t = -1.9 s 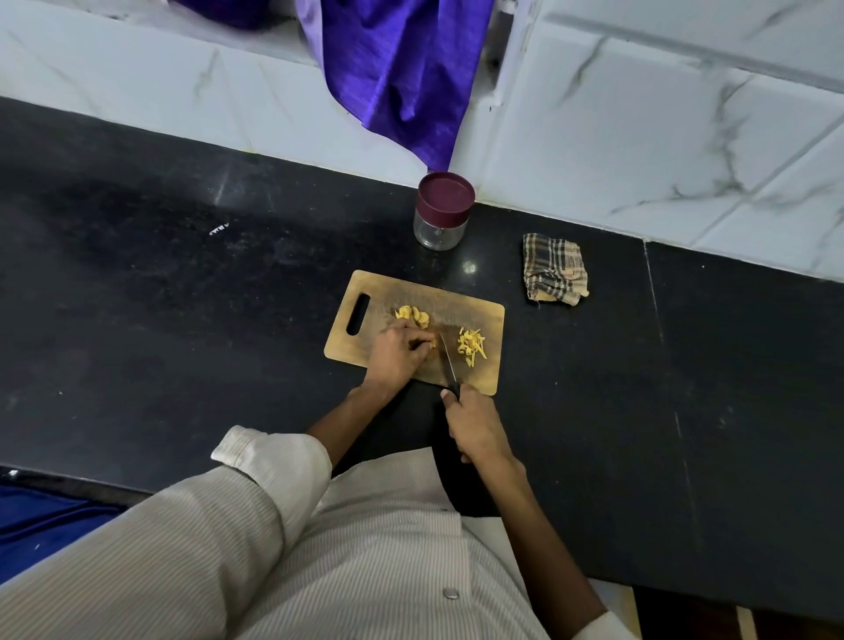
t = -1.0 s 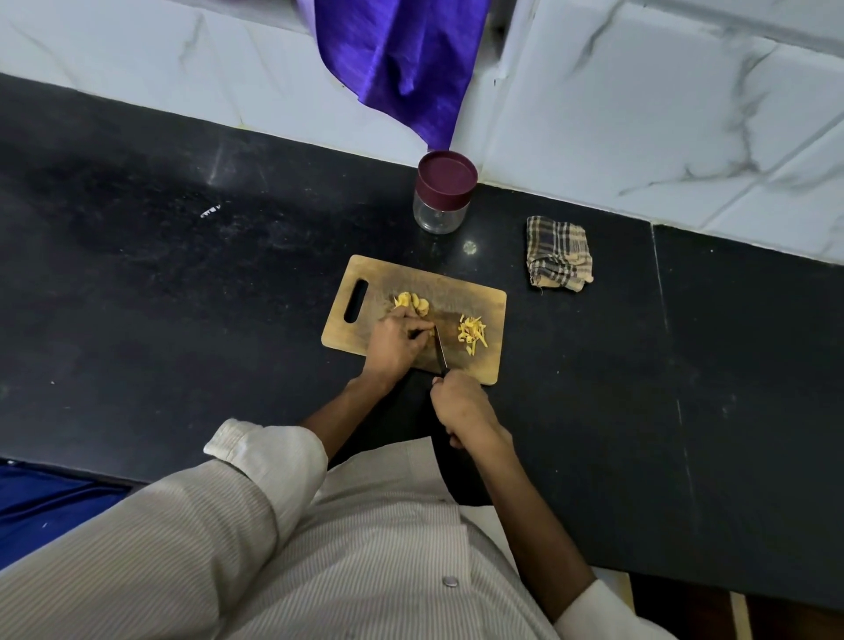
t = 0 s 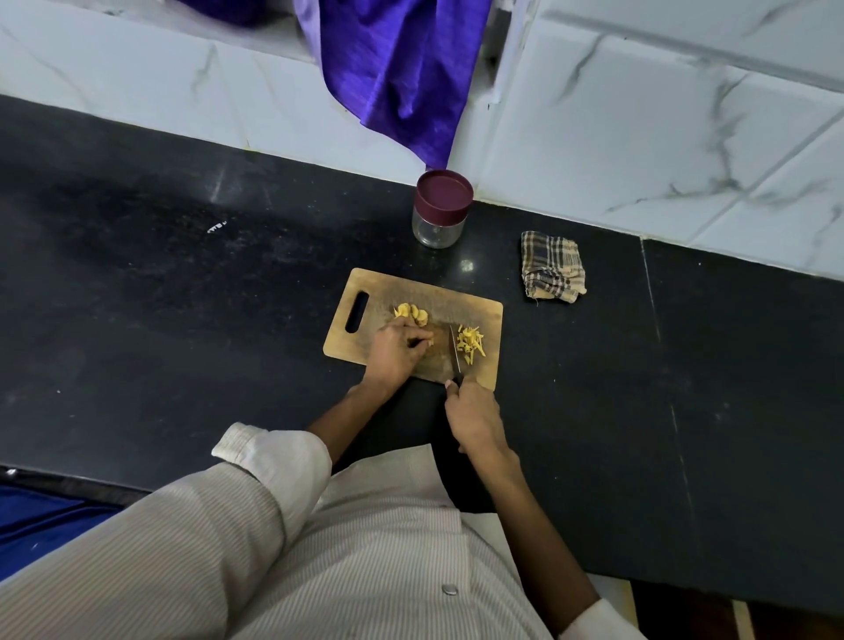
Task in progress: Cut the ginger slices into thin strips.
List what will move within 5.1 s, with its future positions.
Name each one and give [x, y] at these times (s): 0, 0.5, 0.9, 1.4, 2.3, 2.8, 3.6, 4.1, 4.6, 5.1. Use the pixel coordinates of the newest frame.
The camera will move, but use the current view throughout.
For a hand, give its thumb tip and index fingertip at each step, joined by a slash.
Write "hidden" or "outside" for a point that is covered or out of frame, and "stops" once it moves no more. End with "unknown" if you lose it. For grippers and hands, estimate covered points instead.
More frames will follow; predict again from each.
small black-handled knife: [456, 360] [454, 377] [456, 383] [465, 372] [445, 359] [443, 360] [454, 367] [441, 364] stops
right hand: [449, 380]/[454, 391] [452, 395]/[448, 416] [455, 400]/[460, 425] [457, 386]/[462, 402] [439, 374]/[437, 392] [434, 375]/[436, 396] [445, 384]/[449, 401] [433, 381]/[434, 401] stops

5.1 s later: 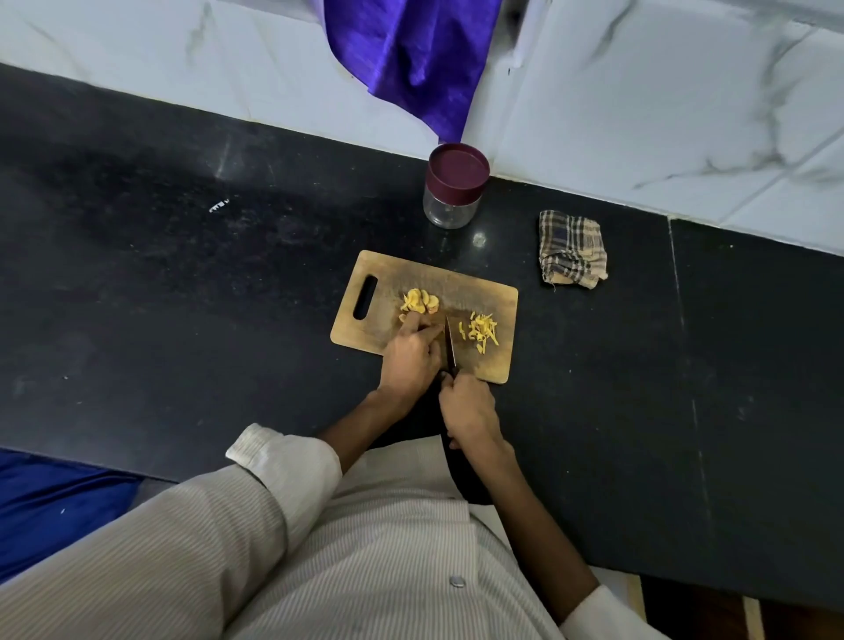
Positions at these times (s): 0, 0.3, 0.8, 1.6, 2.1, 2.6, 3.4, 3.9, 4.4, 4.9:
small black-handled knife: [451, 352] [447, 350] [463, 351] [459, 348] [454, 324] [451, 323] [466, 337] stops
ginger slice: hidden hidden hidden hidden [401, 314] [402, 314] [447, 326] stops
left hand: [427, 342]/[438, 328] [426, 337]/[434, 328] [422, 336]/[430, 335] [426, 361]/[436, 360] [403, 316]/[393, 314] [398, 315]/[398, 322] [446, 326]/[443, 326] [449, 329]/[448, 320] [446, 338]/[448, 322] [446, 330]/[447, 321]
right hand: [443, 372]/[447, 390] [440, 370]/[443, 391] [457, 374]/[460, 390] [453, 364]/[456, 375] [450, 343]/[451, 353] [449, 342]/[450, 354] [466, 361]/[462, 364] [461, 358]/[460, 364] [463, 362]/[464, 367] [459, 359]/[462, 371]

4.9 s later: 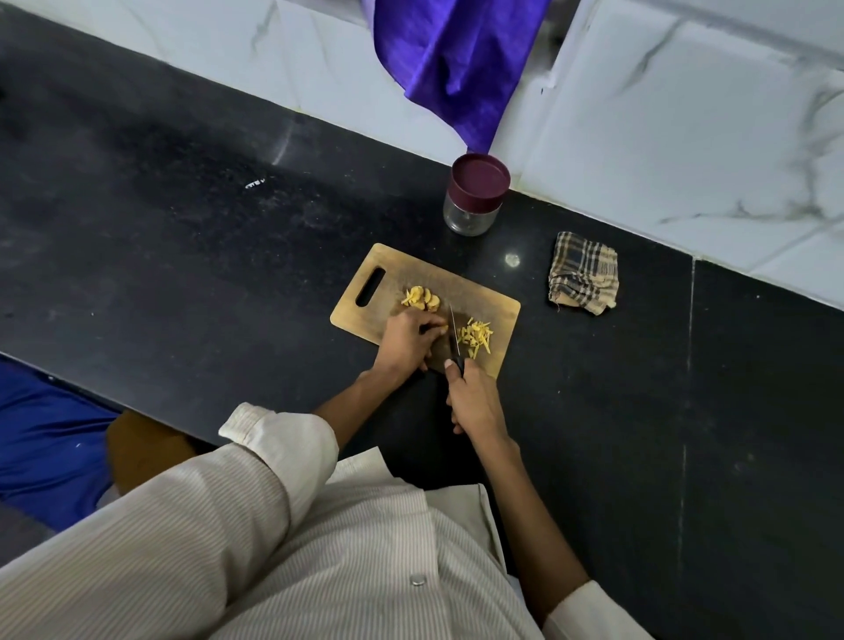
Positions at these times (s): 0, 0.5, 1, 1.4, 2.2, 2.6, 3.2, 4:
small black-handled knife: [456, 343] [453, 341] [452, 344] [452, 360] [452, 354] stops
right hand: [449, 360]/[451, 373] [447, 360]/[450, 371] [444, 360]/[442, 370] [445, 379]/[446, 389] [443, 373]/[442, 382] [443, 370]/[442, 379] [439, 370]/[439, 380] [445, 364]/[443, 375]

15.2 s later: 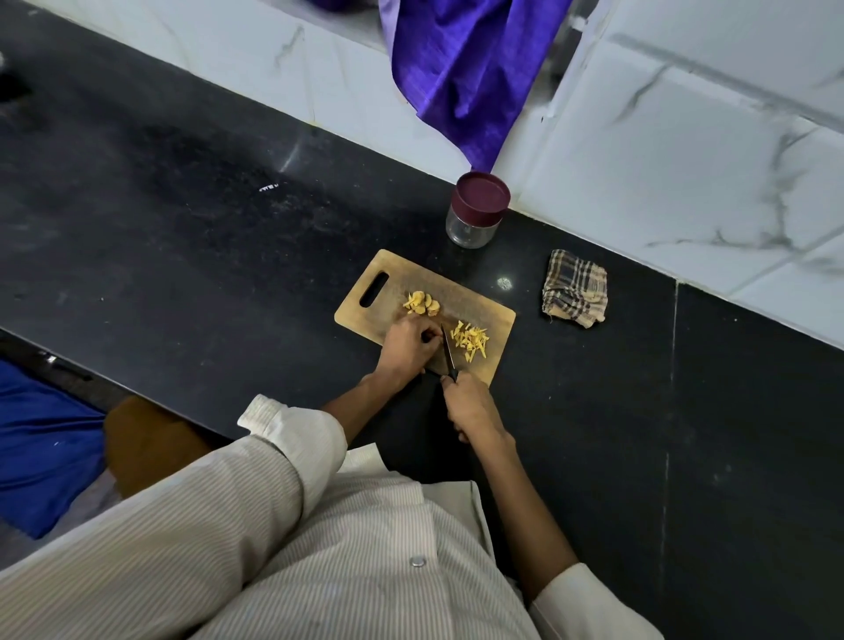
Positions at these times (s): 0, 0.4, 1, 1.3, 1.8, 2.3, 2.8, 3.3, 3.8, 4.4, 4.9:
small black-handled knife: [450, 358] [466, 353] [453, 361] [450, 355] [459, 347] [461, 362] [453, 325] [454, 327] [461, 338] [464, 348] [454, 347]
ginger slice: hidden hidden hidden hidden hidden hidden [409, 312] [409, 310] [440, 330] [440, 333] [429, 333]
left hand: [434, 336]/[437, 334] [434, 334]/[437, 333] [429, 330]/[432, 327] [431, 332]/[435, 329] [432, 334]/[436, 331] [434, 334]/[437, 331] [407, 320]/[404, 315] [416, 314]/[408, 311] [441, 330]/[446, 325] [438, 332]/[435, 330] [428, 331]/[430, 330]
right hand: [445, 375]/[445, 386] [456, 368]/[456, 383] [446, 378]/[447, 388] [443, 370]/[442, 380] [448, 366]/[447, 379] [456, 375]/[452, 395] [448, 337]/[441, 362] [450, 339]/[442, 363] [459, 356]/[448, 380] [462, 364]/[451, 389] [452, 365]/[444, 385]

